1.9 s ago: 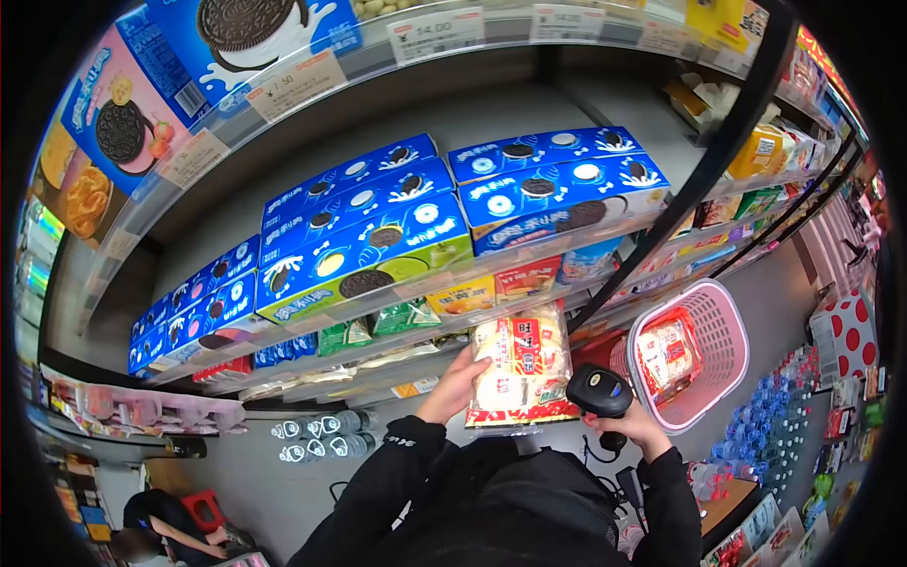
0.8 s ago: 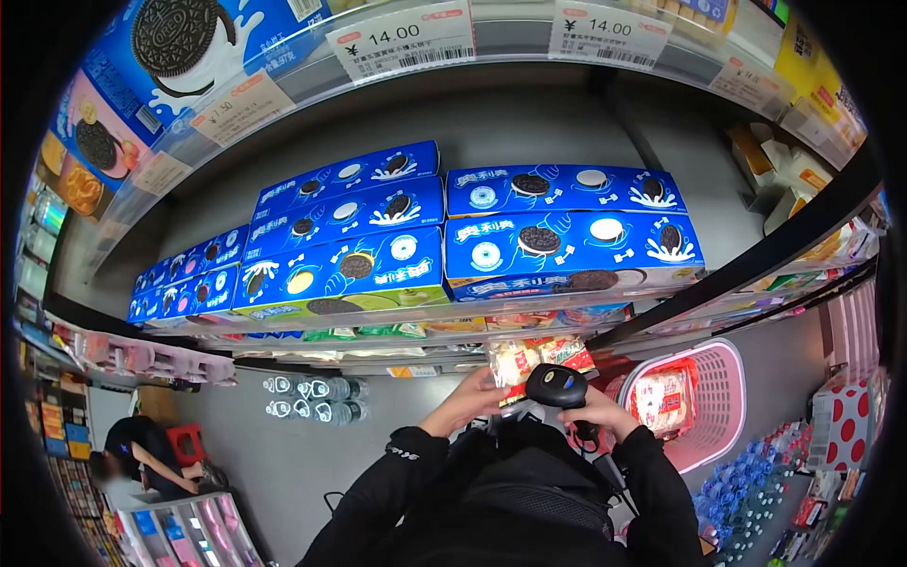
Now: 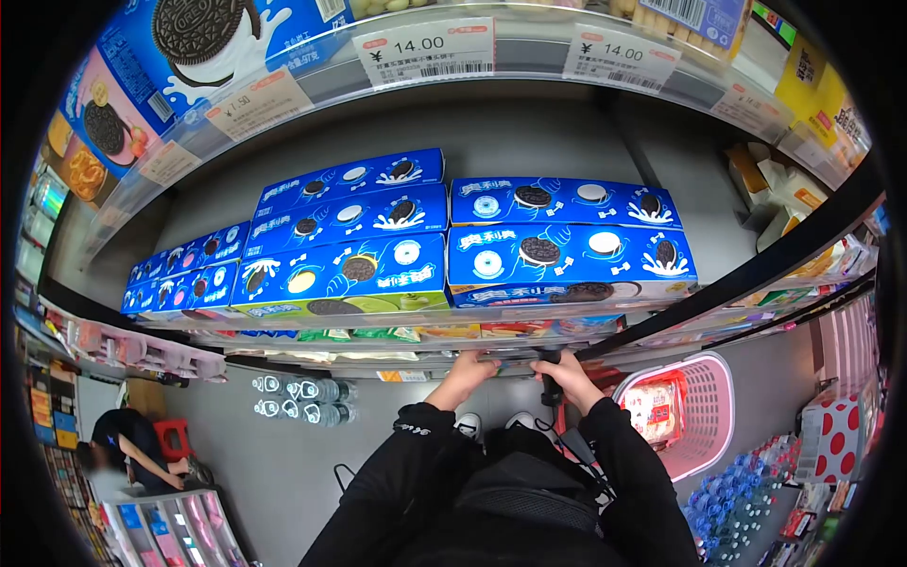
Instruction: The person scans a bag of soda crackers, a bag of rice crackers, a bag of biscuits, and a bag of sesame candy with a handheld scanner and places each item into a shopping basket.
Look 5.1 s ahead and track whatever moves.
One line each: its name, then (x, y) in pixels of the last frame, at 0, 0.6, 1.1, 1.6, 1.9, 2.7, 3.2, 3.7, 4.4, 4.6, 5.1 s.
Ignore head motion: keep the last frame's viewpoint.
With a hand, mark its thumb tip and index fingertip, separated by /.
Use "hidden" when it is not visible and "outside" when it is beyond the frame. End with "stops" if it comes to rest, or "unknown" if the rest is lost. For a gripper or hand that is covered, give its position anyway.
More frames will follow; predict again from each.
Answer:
black handheld barcode scanner: (547, 363) (543, 356) (586, 480) (653, 533) (671, 538) (671, 530) (688, 516) (701, 541) (661, 556) (647, 561) (645, 561)
red and yellow rice cracker bag: (653, 408) (653, 408) (653, 408) (653, 408) (653, 408) (657, 418) (665, 421) (716, 439) (653, 540) (637, 551) (585, 513)
left hand: (497, 363)/(499, 344) (493, 375)/(496, 353) (473, 425)/(484, 418) (570, 462)/(575, 454) (633, 473)/(635, 467) (650, 405)/(648, 383) (659, 416)/(651, 401) (711, 421)/(713, 403) (671, 492)/(690, 491) (652, 504)/(675, 499) (569, 476)/(594, 469)
right hand: (533, 364)/(534, 362) (535, 380)/(537, 374) (580, 511)/(587, 488) (635, 554)/(644, 540) (657, 554)/(661, 546) (657, 538)/(663, 531) (674, 528)/(680, 520) (682, 557)/(700, 538) outside/(658, 552) outside/(641, 559) outside/(634, 556)

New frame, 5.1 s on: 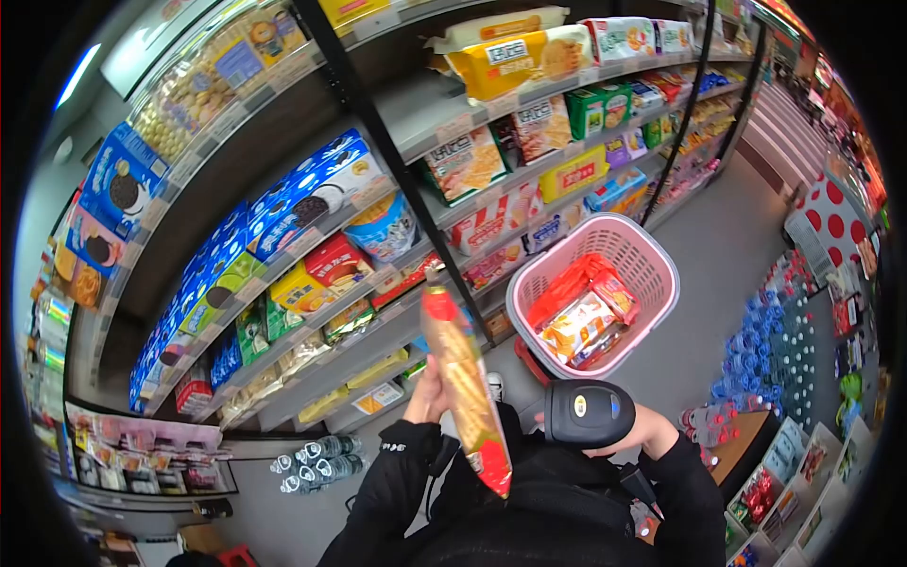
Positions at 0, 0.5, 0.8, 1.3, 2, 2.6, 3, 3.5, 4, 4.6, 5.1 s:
black handheld barcode scanner: (588, 414) (466, 362) (429, 330) (397, 318) (390, 304) (410, 322) (561, 359) (650, 383) (664, 384) (648, 408) (660, 390)
red and yellow rice cracker bag: (463, 383) (416, 359) (385, 329) (407, 306) hidden hidden (402, 283) stops
orange and white wafer biscuit bag: (575, 326) (575, 326) (575, 326) (575, 326) (575, 326) (575, 326) (575, 326) (575, 326) (575, 326) (588, 316) (595, 296)
left hand: (425, 353)/(464, 345) (390, 375)/(401, 368) (356, 329)/(361, 323) (367, 316)/(362, 306) (375, 303)/(367, 296) (379, 301)/(375, 292) (455, 368)/(461, 357) (547, 380)/(550, 369) (579, 325)/(574, 321) (586, 344)/(573, 304) (596, 298)/(591, 289)
right hand: (586, 459)/(566, 413) (484, 395)/(467, 373) (446, 353)/(429, 322) (416, 333)/(404, 311) (405, 320)/(402, 302) (435, 339)/(425, 320) (578, 385)/(568, 356) (647, 410)/(649, 391) (655, 407)/(660, 392) (633, 426)/(641, 413) (650, 414)/(657, 397)

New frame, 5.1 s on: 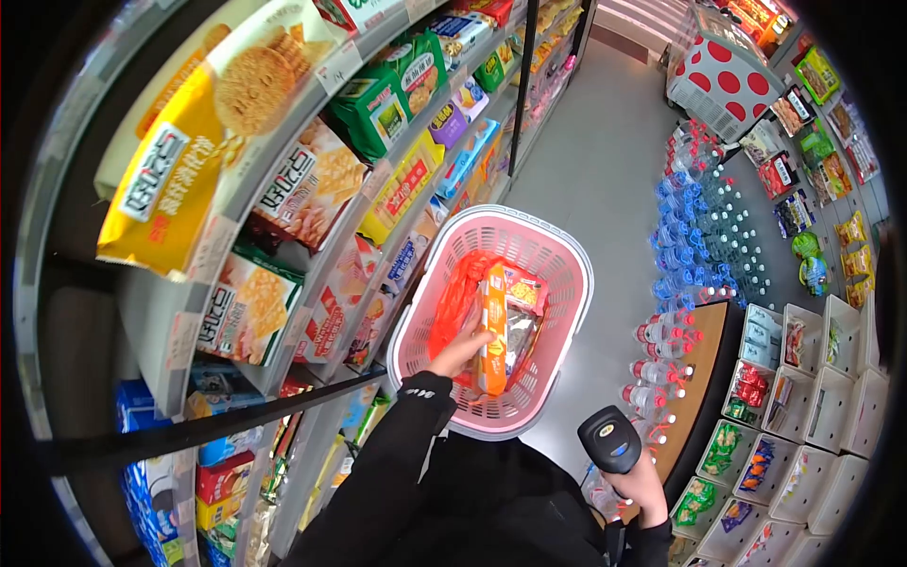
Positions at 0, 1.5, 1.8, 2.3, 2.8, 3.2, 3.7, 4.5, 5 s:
black handheld barcode scanner: (609, 439) (543, 542) (587, 501) outside outside outside outside outside (285, 553)
orange and white wafer biscuit bag: (492, 329) (441, 498) outside outside outside outside outside outside outside
left hand: (494, 340)/(483, 316) (412, 491)/(450, 466) (466, 561)/(422, 513) outside outside outside outside outside/(286, 562) (278, 549)/(280, 547)
right hand: (606, 473)/(608, 448) (569, 558)/(548, 538) (572, 532)/(556, 505) outside/(410, 561) outside outside outside outside (294, 560)/(291, 553)

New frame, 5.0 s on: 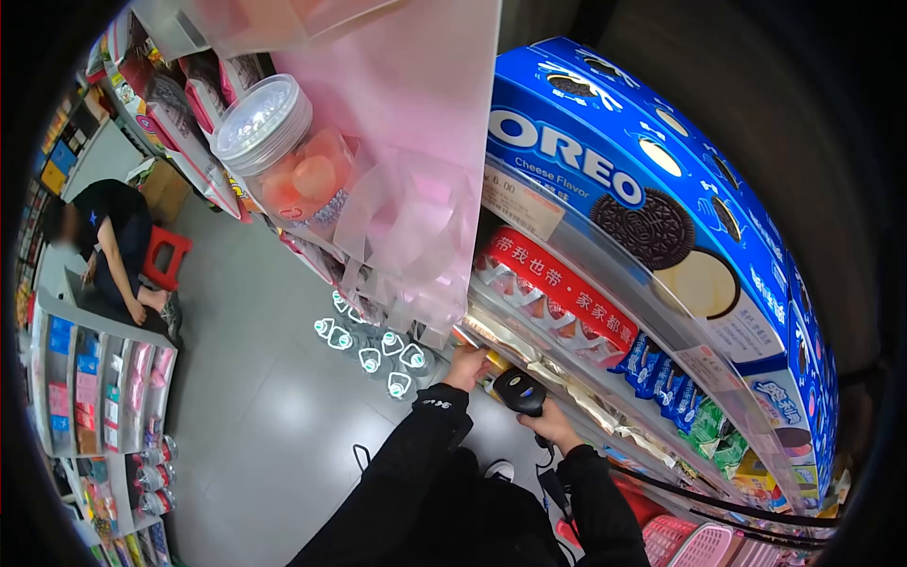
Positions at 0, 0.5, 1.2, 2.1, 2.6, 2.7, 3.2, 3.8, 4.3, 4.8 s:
black handheld barcode scanner: (519, 391) (523, 399) outside outside outside outside outside outside outside outside
orange and white wafer biscuit bag: (482, 354) hidden hidden (495, 341) stops
pink soda cracker bag: (674, 555) (674, 555) (674, 555) (674, 555) (674, 555) (674, 555) (674, 555) (673, 560) outside outside
left hand: (488, 346)/(485, 345) (493, 369)/(493, 369) (485, 462)/(491, 458) outside/(658, 565) (713, 566)/(711, 566) (714, 565)/(712, 566) (682, 545)/(679, 543) (677, 554)/(676, 546) (704, 559)/(703, 556) outside
right hand: (517, 416)/(520, 404) (525, 426)/(528, 406) outside outside outside outside outside outside outside outside

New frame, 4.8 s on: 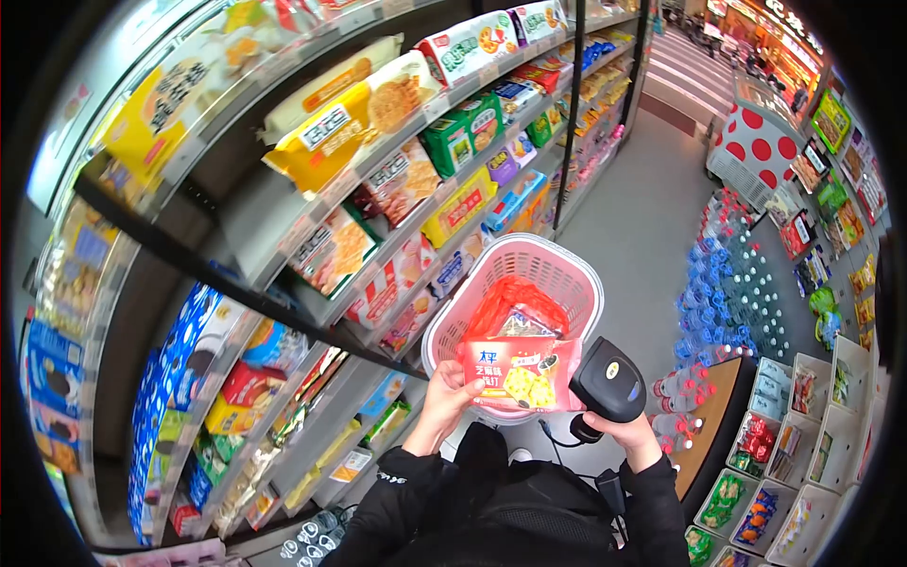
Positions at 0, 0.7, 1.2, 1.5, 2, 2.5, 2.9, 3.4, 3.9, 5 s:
black handheld barcode scanner: (608, 381) (570, 480) (530, 515) (524, 529) (519, 541) (513, 552) (525, 523) (415, 522) (299, 539) (292, 481)
pink soda cracker bag: (520, 374) (430, 471) (431, 499) (429, 500) (426, 498) (439, 501) (448, 484) (379, 505) (291, 536) (294, 486)
left hand: (481, 382)/(471, 363) (407, 414)/(474, 429) (389, 454)/(459, 456) (391, 456)/(457, 457) (391, 453)/(455, 460) (419, 456)/(470, 486) (391, 464)/(423, 463) (342, 531)/(345, 512) (271, 554)/(276, 544) (272, 489)/(275, 484)
right hand: (583, 421)/(592, 378) (569, 514)/(562, 466) (543, 545)/(527, 513) (541, 556)/(524, 529) (540, 564)/(519, 539) (547, 554)/(530, 537) (526, 549)/(497, 511) (430, 550)/(404, 512) (316, 558)/(299, 535) (301, 487)/(296, 479)

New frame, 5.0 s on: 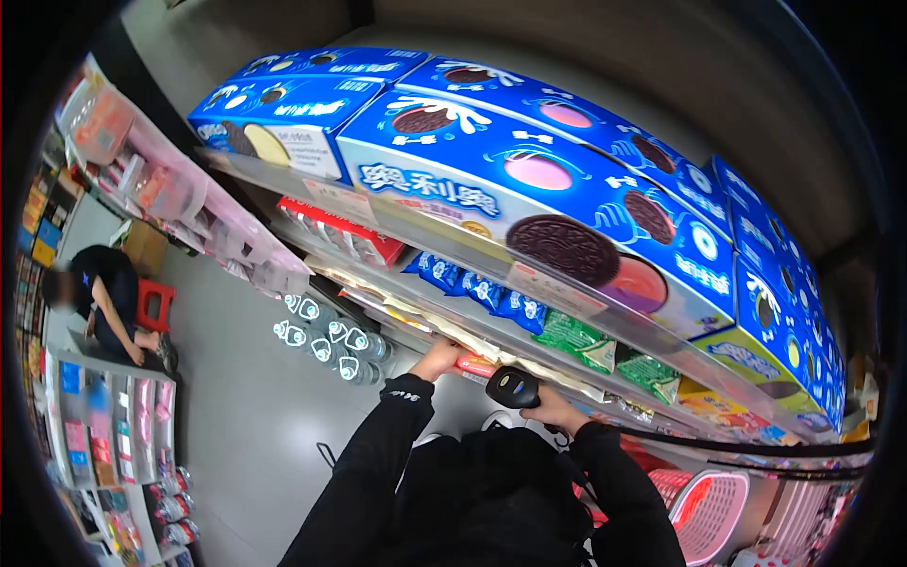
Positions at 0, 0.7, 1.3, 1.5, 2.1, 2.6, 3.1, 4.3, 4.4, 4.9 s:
black handheld barcode scanner: (513, 388) (489, 376) (553, 486) (555, 529) outside outside outside outside stops
pink soda cracker bag: (476, 366) (456, 367) (475, 347) (481, 340) (481, 340) (481, 340) (481, 340) hidden hidden hidden
clear sesame candy bag: (669, 520) (669, 520) (669, 520) (669, 520) (669, 520) (669, 520) (669, 520) (650, 513) (650, 514) (662, 516)
left hand: (471, 348)/(472, 342) (475, 329)/(473, 322) (397, 457)/(403, 446) (381, 472)/(389, 462) (487, 522)/(491, 509) (600, 564)/(599, 555) (700, 535)/(701, 531) (664, 503)/(664, 486) (665, 503)/(663, 489) (672, 505)/(677, 489)
right hand: (521, 414)/(518, 392) (502, 397)/(500, 377) (552, 518)/(555, 494) (547, 561)/(554, 539) outside outside outside outside stops

